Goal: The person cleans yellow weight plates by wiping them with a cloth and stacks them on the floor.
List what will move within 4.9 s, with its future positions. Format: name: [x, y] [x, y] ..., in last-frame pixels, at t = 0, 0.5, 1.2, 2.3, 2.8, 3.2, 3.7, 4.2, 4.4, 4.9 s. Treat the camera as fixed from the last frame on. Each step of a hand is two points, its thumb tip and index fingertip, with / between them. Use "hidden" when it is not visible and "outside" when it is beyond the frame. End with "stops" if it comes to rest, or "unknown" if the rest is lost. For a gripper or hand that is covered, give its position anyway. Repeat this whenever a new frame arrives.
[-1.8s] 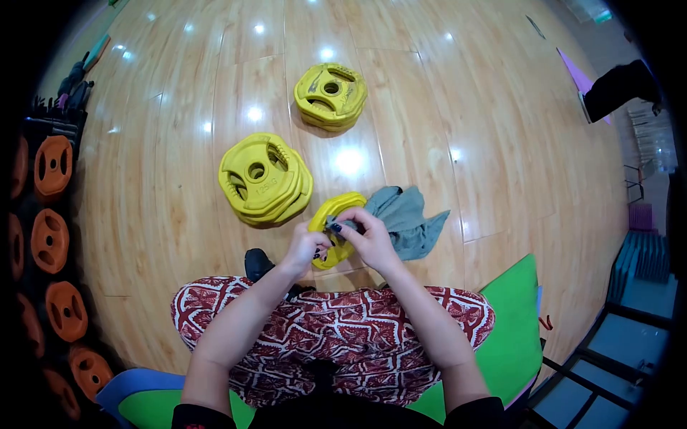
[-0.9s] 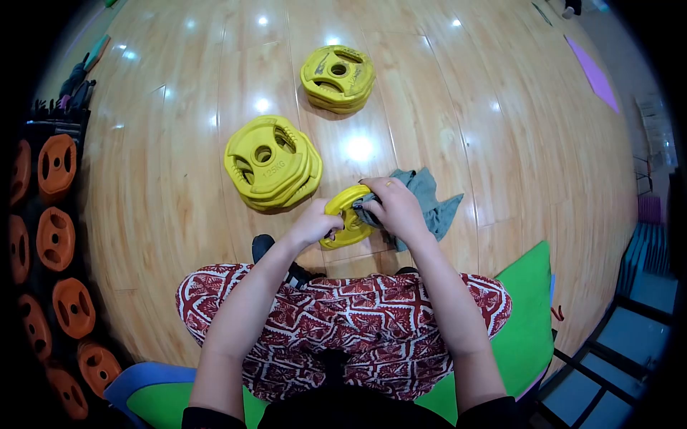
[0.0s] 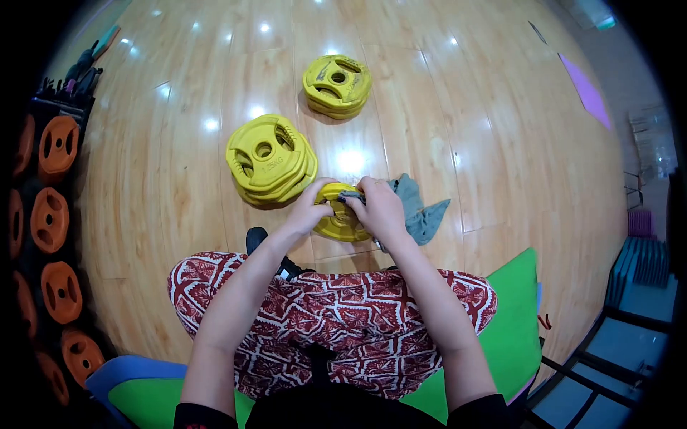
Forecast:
yellow weight plate: [343, 212] [332, 219] [333, 215] [329, 224] [330, 225] [335, 225] [333, 222] [340, 224] [341, 230] [326, 219]
gray-green cloth: [416, 212] [412, 219] [411, 219] [411, 212] [412, 213] [415, 213] [412, 211] [399, 210] [392, 215] [398, 222]
left hand: [332, 212]/[337, 182] [317, 217]/[314, 195] [319, 216]/[317, 195] [312, 216]/[312, 203] [311, 217]/[314, 207] [314, 222]/[318, 206] [310, 216]/[313, 205] [325, 222]/[325, 208] [327, 233]/[324, 215] [326, 218]/[322, 204]
right hand: [348, 200]/[365, 193] [353, 217]/[345, 199] [356, 210]/[350, 191] [348, 199]/[363, 207] [354, 207]/[357, 206] [354, 199]/[372, 206] [359, 199]/[360, 199] [435, 170]/[415, 178] [403, 184]/[403, 199] [363, 221]/[356, 215]

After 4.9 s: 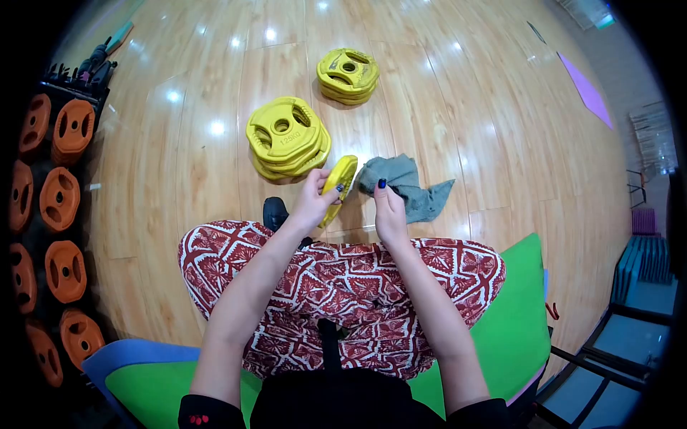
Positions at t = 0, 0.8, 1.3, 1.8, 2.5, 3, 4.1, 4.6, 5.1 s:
yellow weight plate: [339, 188] [352, 189] [338, 196] [343, 187] [336, 190] [338, 186] [342, 187] [337, 195] [355, 194]
left hand: [339, 186]/[335, 174] [352, 202]/[344, 192] [351, 200]/[348, 194] [340, 197]/[337, 196] [335, 192]/[335, 188] [337, 195]/[334, 196] [341, 202]/[338, 200] [342, 204]/[338, 201] [351, 210]/[345, 206]
right hand: [376, 186]/[368, 184] [367, 161]/[355, 159] [354, 190]/[347, 172] [363, 172]/[358, 161] [360, 160]/[341, 155] [363, 158]/[346, 158] [366, 174]/[362, 159] [358, 194]/[360, 175] [384, 168]/[374, 176]

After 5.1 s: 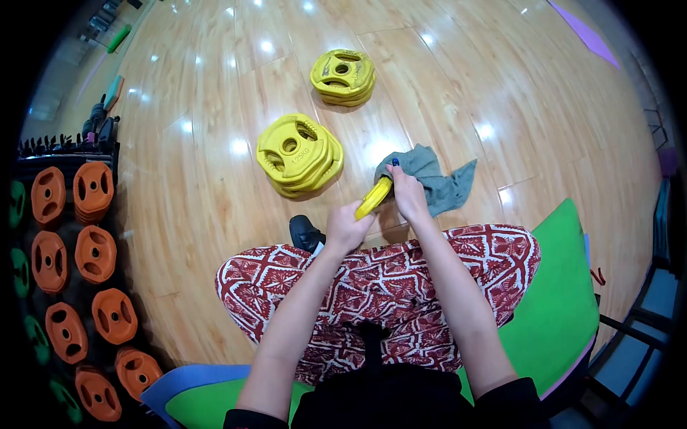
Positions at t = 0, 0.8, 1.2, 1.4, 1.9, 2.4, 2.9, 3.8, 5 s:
yellow weight plate: [374, 198] [374, 208] [376, 205] [375, 200] [359, 203] [366, 209] [351, 198] [349, 213] [370, 189]
gray-green cloth: [434, 180] [429, 183] [431, 183] [434, 182] [431, 185] [439, 181] [437, 190] [435, 193] [412, 192]
left hand: [372, 215]/[367, 211] [375, 220]/[369, 213] [371, 220]/[366, 214] [369, 217]/[363, 211] [363, 212]/[359, 209] [348, 224]/[318, 200] [341, 200]/[360, 197] [344, 232]/[350, 206] [375, 218]/[367, 203]
right hand: [397, 166]/[390, 174] [388, 177]/[385, 184] [398, 180]/[396, 176] [405, 167]/[390, 172] [377, 204]/[383, 181] [404, 216]/[401, 201] [366, 226]/[370, 216] [348, 197]/[355, 192] [351, 203]/[364, 208]

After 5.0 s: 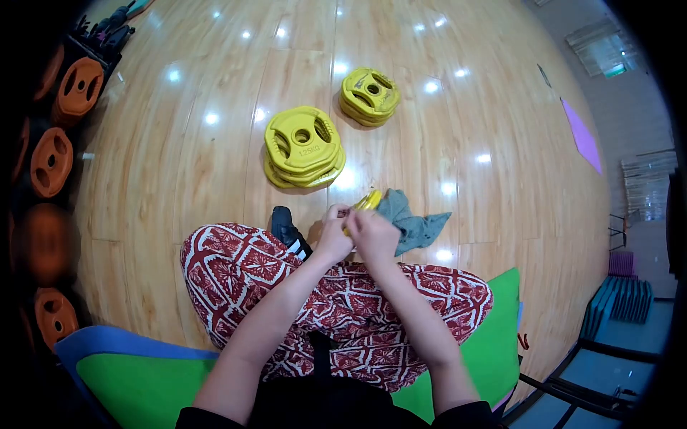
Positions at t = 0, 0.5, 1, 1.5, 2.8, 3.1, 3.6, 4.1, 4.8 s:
yellow weight plate: [365, 207] [362, 215] [365, 220] [363, 221] [371, 221] [367, 221] [365, 220] [368, 220] [372, 225]
gray-green cloth: [410, 222] [429, 228] [431, 227] [429, 228] [417, 227] [429, 228] stops
left hand: [360, 234]/[356, 218] [360, 240]/[359, 223] [364, 244]/[365, 230] [363, 242]/[365, 229] [364, 246]/[365, 233] [362, 240]/[363, 226] [362, 243]/[360, 232] [365, 245]/[365, 233] [367, 246]/[366, 236]
right hand: [352, 213]/[362, 222] [386, 187]/[390, 197] [386, 193]/[388, 203] [380, 206]/[381, 213] [380, 194]/[380, 200] [385, 184]/[384, 191] [387, 187]/[386, 190] [389, 189]/[391, 193] [392, 188]/[393, 192]

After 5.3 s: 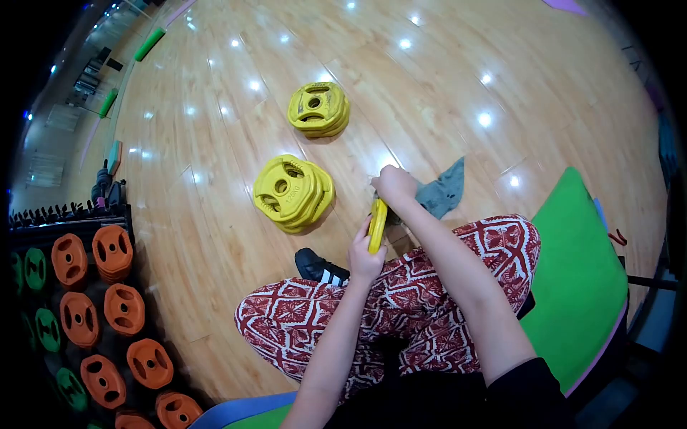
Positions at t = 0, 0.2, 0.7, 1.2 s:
yellow weight plate: [378, 224] [370, 228] [351, 223] [349, 228]
gray-green cloth: [438, 193] [431, 199] [432, 198] [425, 197]
left hand: [382, 246]/[380, 233] [380, 241]/[375, 228] [336, 228]/[331, 210] [335, 233]/[332, 212]
right hand: [380, 181]/[383, 183] [371, 192]/[376, 198] [391, 178]/[388, 181] [364, 196]/[364, 194]

